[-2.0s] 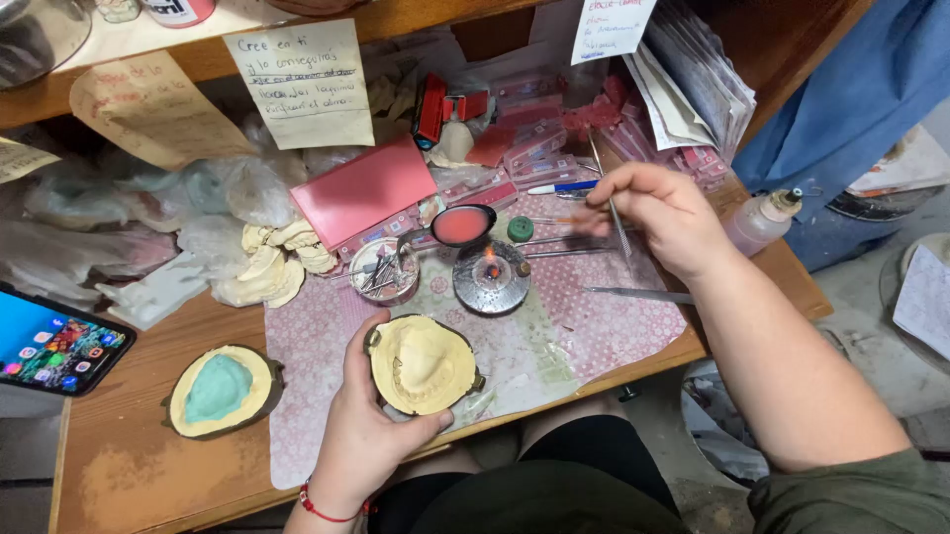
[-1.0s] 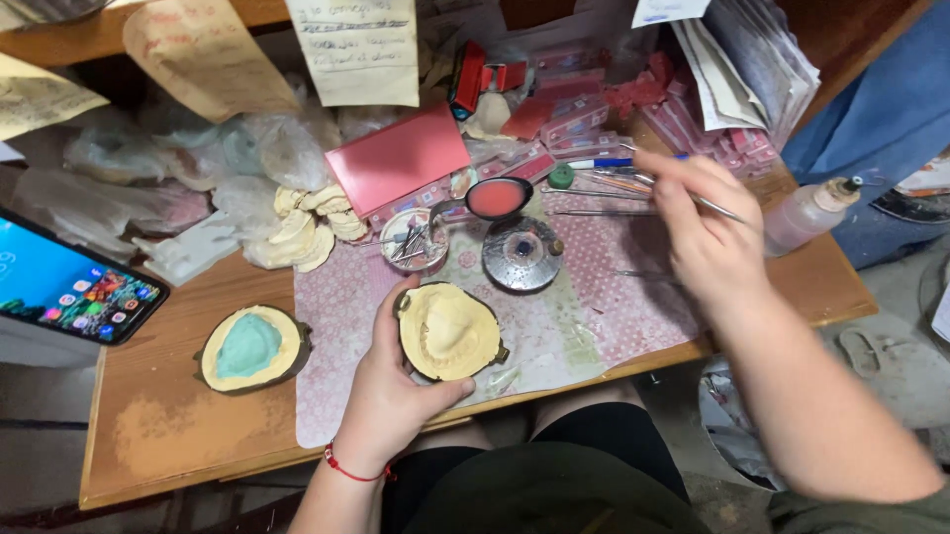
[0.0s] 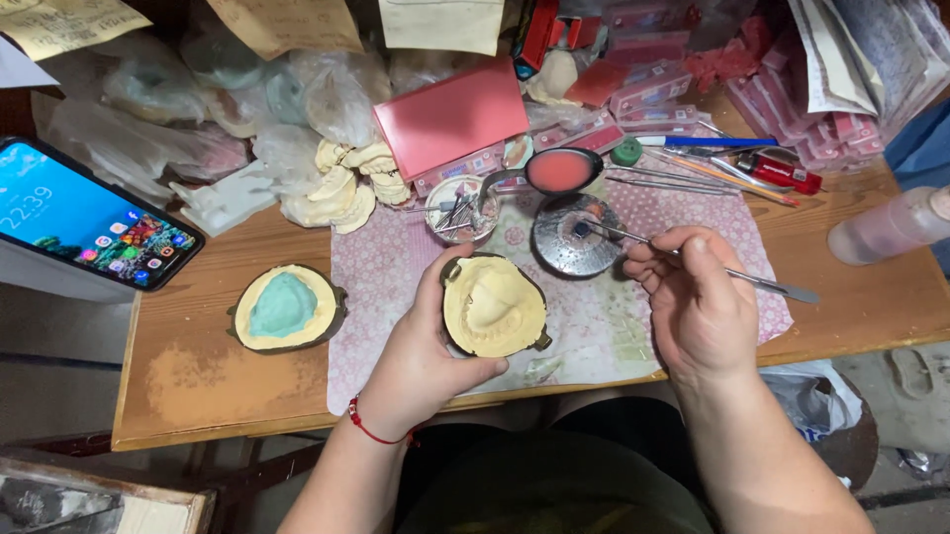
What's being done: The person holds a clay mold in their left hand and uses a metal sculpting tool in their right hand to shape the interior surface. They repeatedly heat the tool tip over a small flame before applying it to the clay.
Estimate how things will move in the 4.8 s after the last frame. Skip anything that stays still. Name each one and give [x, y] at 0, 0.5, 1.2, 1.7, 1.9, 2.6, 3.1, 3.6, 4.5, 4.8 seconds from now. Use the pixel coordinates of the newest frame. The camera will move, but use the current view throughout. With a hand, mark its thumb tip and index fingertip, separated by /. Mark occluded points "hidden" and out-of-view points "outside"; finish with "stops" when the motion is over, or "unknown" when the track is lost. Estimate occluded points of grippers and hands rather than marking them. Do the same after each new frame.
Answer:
metal sculpting tool: [695, 260] [691, 259] [605, 347] [599, 349] [598, 346] [657, 345] [697, 258] stops
left hand: [505, 367]/[468, 248] [499, 370]/[473, 252] [492, 374]/[481, 263] [491, 375]/[483, 267] [490, 376]/[484, 266] [494, 372]/[478, 253] [497, 368]/[467, 248] stops
right hand: [692, 241]/[663, 245] [689, 247]/[661, 242] [582, 343]/[561, 345] [577, 345]/[555, 351] [575, 341]/[555, 349] [633, 336]/[598, 347] [707, 245]/[663, 237] [704, 248]/[669, 237] stops

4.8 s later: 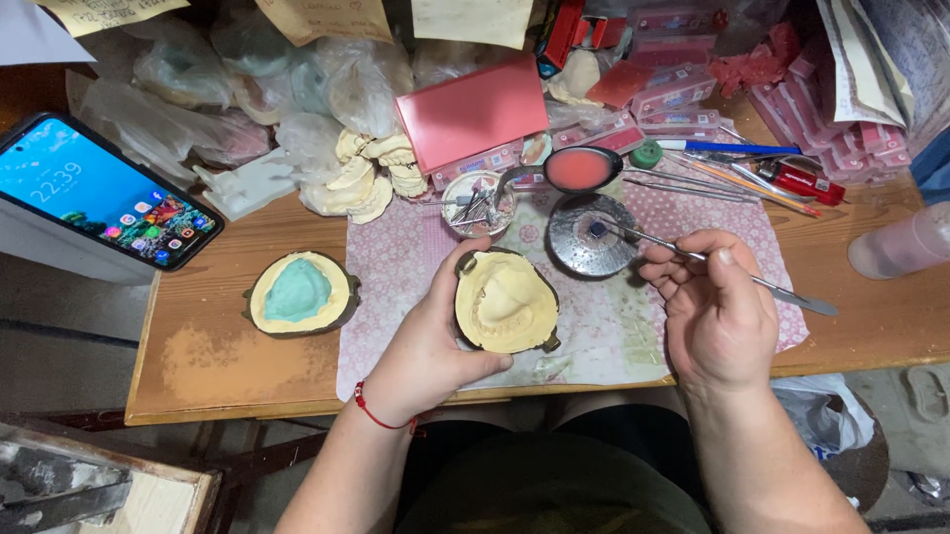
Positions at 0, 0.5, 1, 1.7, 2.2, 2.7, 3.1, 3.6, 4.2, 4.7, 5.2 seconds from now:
yellow clay mold in dark metal flask: [506, 301] [501, 305] [495, 312] stops
metal sculpting tool: [715, 266] [623, 330] [540, 376] [554, 383] [529, 377] [525, 372] [681, 337] [605, 393] [577, 427] [577, 427] [587, 418]
left hand: [506, 362]/[485, 238] [517, 364]/[466, 251] [508, 368]/[435, 278] [502, 369]/[424, 294] [507, 362]/[443, 302] [502, 356]/[446, 302] [511, 362]/[438, 283] [512, 361]/[434, 260] [508, 368]/[437, 279] stops
right hand: [720, 256]/[689, 245] [625, 398]/[602, 371] [495, 379]/[514, 403] [493, 393]/[525, 413] [491, 374]/[510, 393] [489, 377]/[501, 393] [578, 350]/[625, 382] [560, 437]/[566, 414] [554, 419]/[524, 403] [556, 415]/[525, 404] [569, 408]/[535, 399]

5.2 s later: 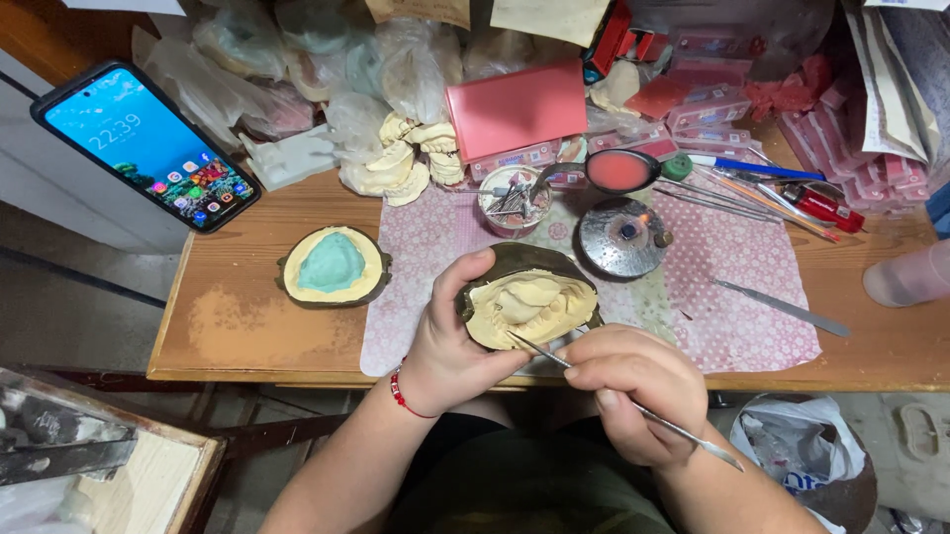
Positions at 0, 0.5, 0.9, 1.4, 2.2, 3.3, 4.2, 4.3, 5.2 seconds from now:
metal sculpting tool: [625, 399] [629, 401] [653, 402] [626, 402] [626, 405] [609, 382] [623, 403] [616, 404] [620, 433]
right hand: [608, 388]/[573, 379] [609, 390]/[577, 382] [633, 390]/[595, 385] [606, 394]/[574, 379] [622, 405]/[585, 381] [539, 383]/[590, 397] [595, 395]/[572, 376] [584, 396]/[562, 375] [588, 423]/[565, 400]

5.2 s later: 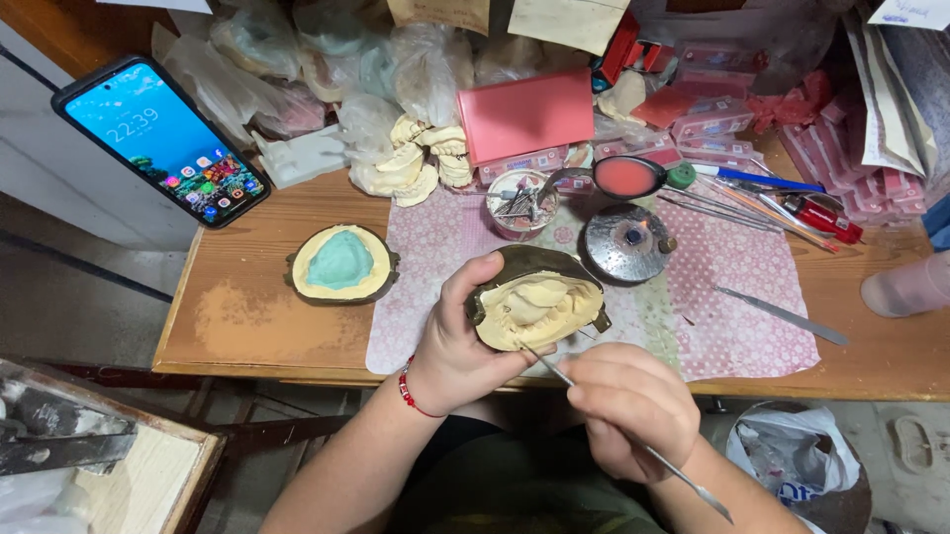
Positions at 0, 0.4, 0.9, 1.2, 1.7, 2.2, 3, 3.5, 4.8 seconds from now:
metal sculpting tool: [626, 430] [620, 422] [624, 425] [617, 418] [638, 422] [634, 412] [711, 391] [574, 368] [750, 281]
left hand: [542, 350]/[489, 265] [541, 351]/[487, 265] [543, 352]/[487, 266] [539, 352]/[487, 266] [541, 348]/[487, 268] [535, 348]/[488, 269] [542, 348]/[476, 251] [529, 343]/[483, 246] [548, 348]/[537, 229]
right hand: [596, 419]/[573, 397] [589, 409]/[568, 389] [596, 415]/[571, 393] [593, 411]/[567, 386] [612, 409]/[584, 390] [608, 402]/[579, 384] [692, 388]/[664, 372] [539, 404]/[546, 377] [748, 267]/[720, 257]

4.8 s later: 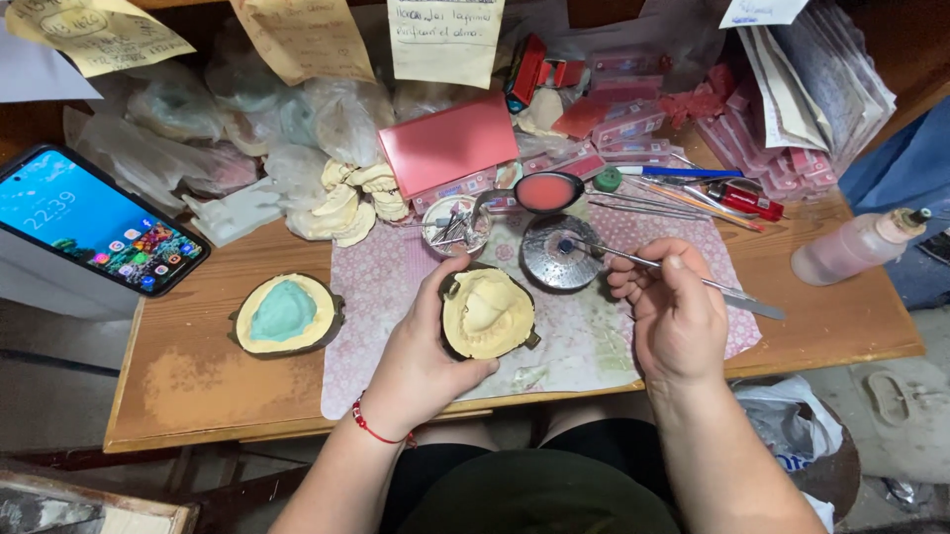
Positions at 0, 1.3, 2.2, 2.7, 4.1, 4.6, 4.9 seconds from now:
right hand: [671, 260]/[645, 254] [690, 256]/[651, 257] [690, 256]/[653, 253] [683, 263]/[653, 255] stops

